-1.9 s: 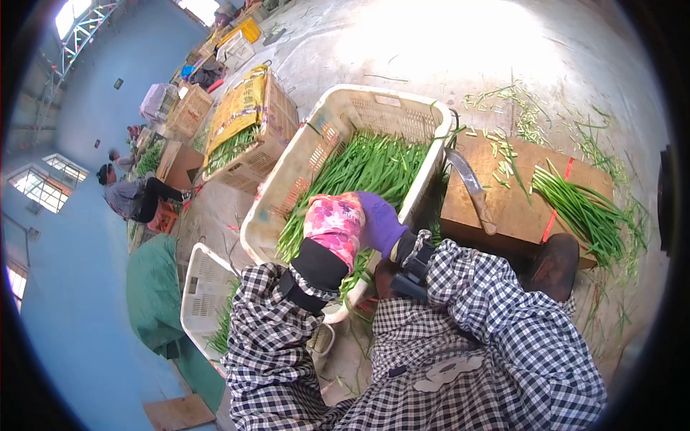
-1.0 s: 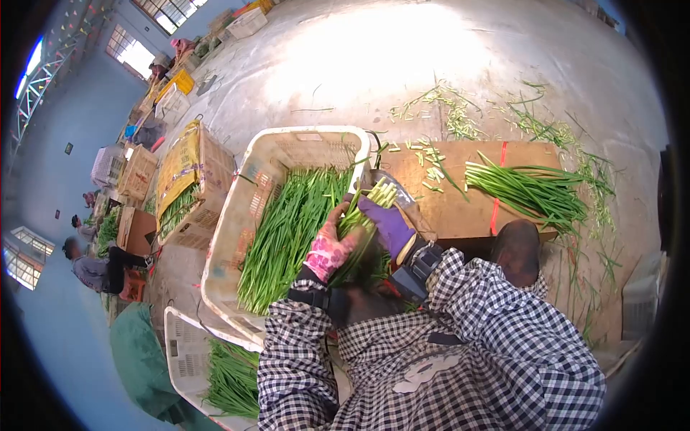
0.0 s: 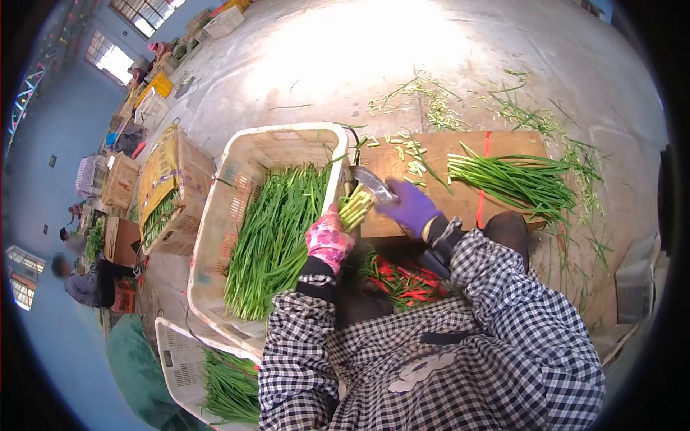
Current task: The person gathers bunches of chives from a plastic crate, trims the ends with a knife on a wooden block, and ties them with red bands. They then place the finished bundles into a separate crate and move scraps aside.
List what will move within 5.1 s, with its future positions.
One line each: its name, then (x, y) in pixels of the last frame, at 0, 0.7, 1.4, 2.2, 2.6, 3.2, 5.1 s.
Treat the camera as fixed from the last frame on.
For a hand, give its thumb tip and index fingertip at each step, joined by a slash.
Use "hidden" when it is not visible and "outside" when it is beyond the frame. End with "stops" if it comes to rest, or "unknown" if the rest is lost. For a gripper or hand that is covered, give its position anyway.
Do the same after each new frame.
bunch of green chives: (336, 232) (308, 259) (307, 261) (346, 185) (414, 193) (397, 138) (351, 289)
knife with wooden handle: (386, 195) (395, 215) (393, 221) hidden hidden hidden (424, 216)
left hand: (353, 227)/(340, 210) (373, 224)/(369, 219) (373, 225)/(370, 220) (199, 235)/(199, 225) (284, 246)/(292, 242) (376, 238)/(343, 219) (297, 293)/(314, 272)
right hand: (382, 207)/(387, 186) (415, 238)/(422, 230) (410, 244)/(419, 236) (357, 286)/(333, 257) (454, 191)/(445, 170) (382, 148)/(383, 116) (489, 301)/(488, 288)

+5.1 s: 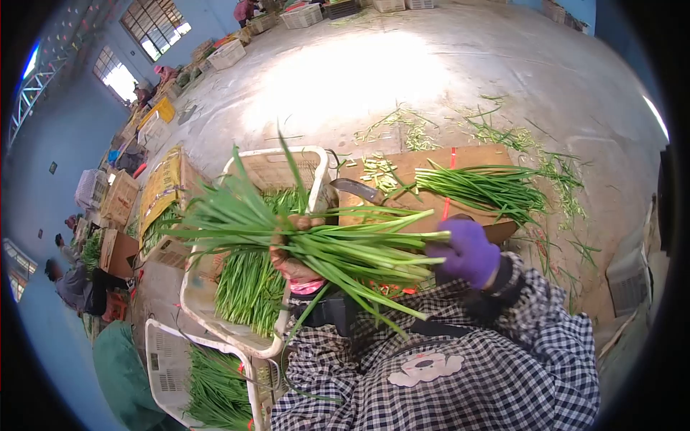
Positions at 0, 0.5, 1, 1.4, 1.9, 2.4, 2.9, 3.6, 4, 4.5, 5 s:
bunch of green chives: (313, 239) (326, 239) (293, 229) (310, 215) (283, 232) (299, 240) (294, 239) (241, 256) (272, 263) (357, 283) (389, 291)
left hand: (272, 239)/(285, 223) (301, 216)/(299, 211) (251, 227)/(263, 217) (268, 214)/(281, 199) (241, 234)/(253, 224) (252, 229)/(264, 223) (254, 232)/(264, 225) (202, 270)/(211, 252) (288, 268)/(263, 236) (247, 338)/(235, 317) (395, 320)/(406, 310)
right hand: (435, 260)/(432, 249) (490, 254)/(479, 223) (531, 253)/(534, 261) (417, 258)/(407, 233) (525, 294)/(528, 292) (407, 259)/(416, 248) (368, 252)/(367, 231) (436, 250)/(445, 244) (356, 247)/(315, 250) (354, 270)/(336, 254) (415, 186)/(409, 194)

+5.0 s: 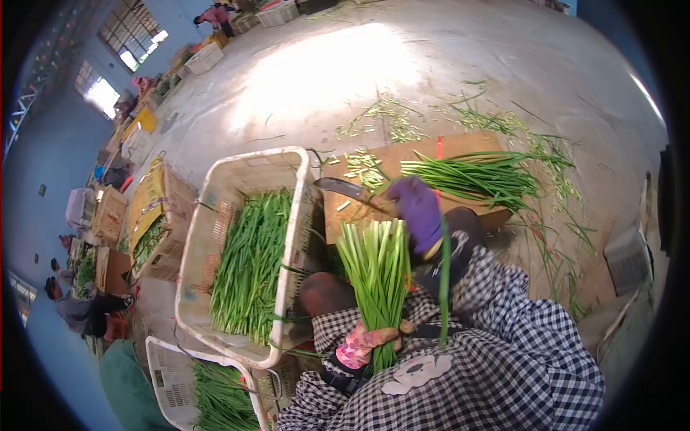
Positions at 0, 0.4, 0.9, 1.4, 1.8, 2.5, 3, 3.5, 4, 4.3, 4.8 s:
bunch of green chives: (379, 296) (384, 291) (387, 293) (395, 290) (403, 289) (399, 290) (412, 298) (423, 294) (418, 300) stops
left hand: (388, 327)/(399, 314) (399, 324)/(406, 314) (406, 323)/(409, 309) (408, 327)/(412, 313) (415, 324)/(417, 306) (414, 323)/(413, 309) (418, 329)/(417, 308) (421, 326)/(426, 302) (423, 324)/(422, 303) (416, 324)/(414, 303) (419, 328)/(419, 309)
right hand: (399, 185)/(393, 193) (531, 241)/(535, 229) (412, 247)/(402, 226) (522, 171)/(521, 171) (482, 272)/(479, 236) (542, 229)/(552, 211) (432, 234)/(430, 226) (507, 233)/(509, 198) (408, 245)/(423, 237) (546, 190)/(547, 185) (435, 257)/(428, 222)

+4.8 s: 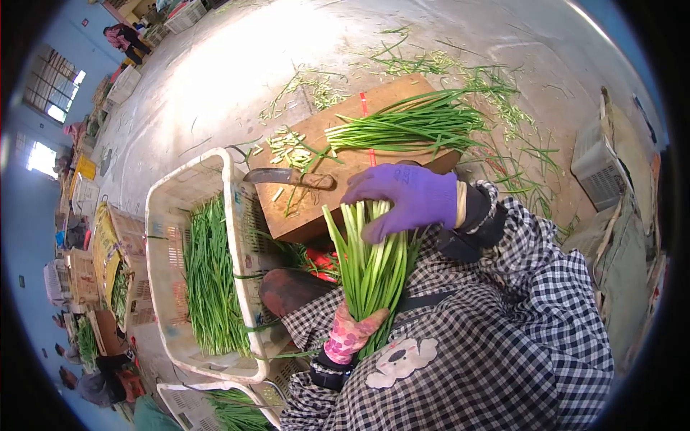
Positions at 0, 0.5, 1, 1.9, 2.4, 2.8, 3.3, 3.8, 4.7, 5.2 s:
bunch of green chives: (372, 278) (371, 280) (365, 281) (361, 275) (360, 279) (351, 278) (357, 277) (370, 279) (371, 279) (385, 286)
left hand: (385, 311)/(379, 290) (370, 306)/(374, 287) (369, 306)/(372, 287) (365, 315)/(370, 288) (360, 322)/(378, 297) (362, 313)/(367, 293) (358, 312)/(371, 295) (370, 329)/(384, 302) (387, 321)/(391, 299) (390, 332)/(400, 314)
right hand: (372, 236)/(354, 197) (365, 235)/(359, 218) (364, 237)/(347, 220) (423, 268)/(402, 242) (470, 232)/(461, 200) (378, 247)/(384, 249) (391, 235)/(395, 236) (421, 213)/(424, 210) (413, 244)/(408, 225) (433, 227)/(438, 219)

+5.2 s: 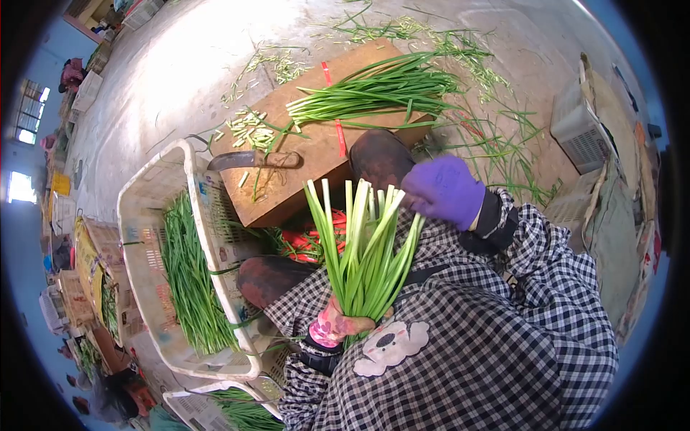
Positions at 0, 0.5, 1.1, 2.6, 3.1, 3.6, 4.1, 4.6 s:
bunch of green chives: (364, 267) (370, 269) (381, 269) (322, 270) (324, 298) (321, 309) (321, 328) hidden
left hand: (376, 316)/(384, 296) (382, 324)/(389, 298) (384, 324)/(389, 297) (361, 302)/(345, 269) (346, 318)/(326, 267) (322, 259)/(287, 207) (287, 264)/(278, 243) unknown
right hand: (410, 199)/(415, 190) (481, 172)/(477, 155) (442, 132)/(443, 127) (321, 258)/(278, 209) (291, 262)/(268, 232) (303, 313)/(238, 221) (258, 323)/(210, 288) (312, 227)/(287, 206)

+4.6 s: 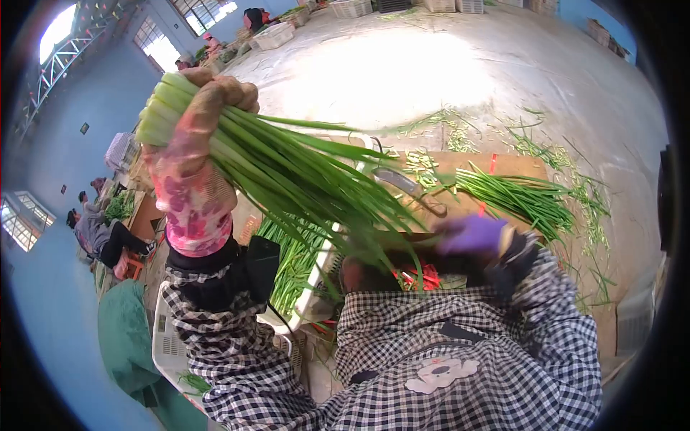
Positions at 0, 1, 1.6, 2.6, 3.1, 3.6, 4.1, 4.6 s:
bunch of green chives: (275, 162) (516, 185) (516, 194) (519, 192) (502, 197) (505, 189) (503, 194) (503, 194)
bunch of green chives: hidden hidden hidden hidden hidden hidden (283, 233) (297, 250)
left hand: (224, 91)/(217, 73) (463, 221)/(459, 211) (477, 174)/(476, 167) (482, 201)/(490, 163) (480, 189)/(479, 192) (489, 184)/(489, 178) (249, 261)/(233, 248) (255, 281)/(248, 279)
right hand: (447, 252)/(437, 231) (509, 180)/(509, 172) (501, 197)/(502, 190) (500, 197)/(501, 189) (499, 199)/(501, 180) (492, 196)/(493, 169) (508, 178)/(506, 157) (483, 195)/(476, 174)

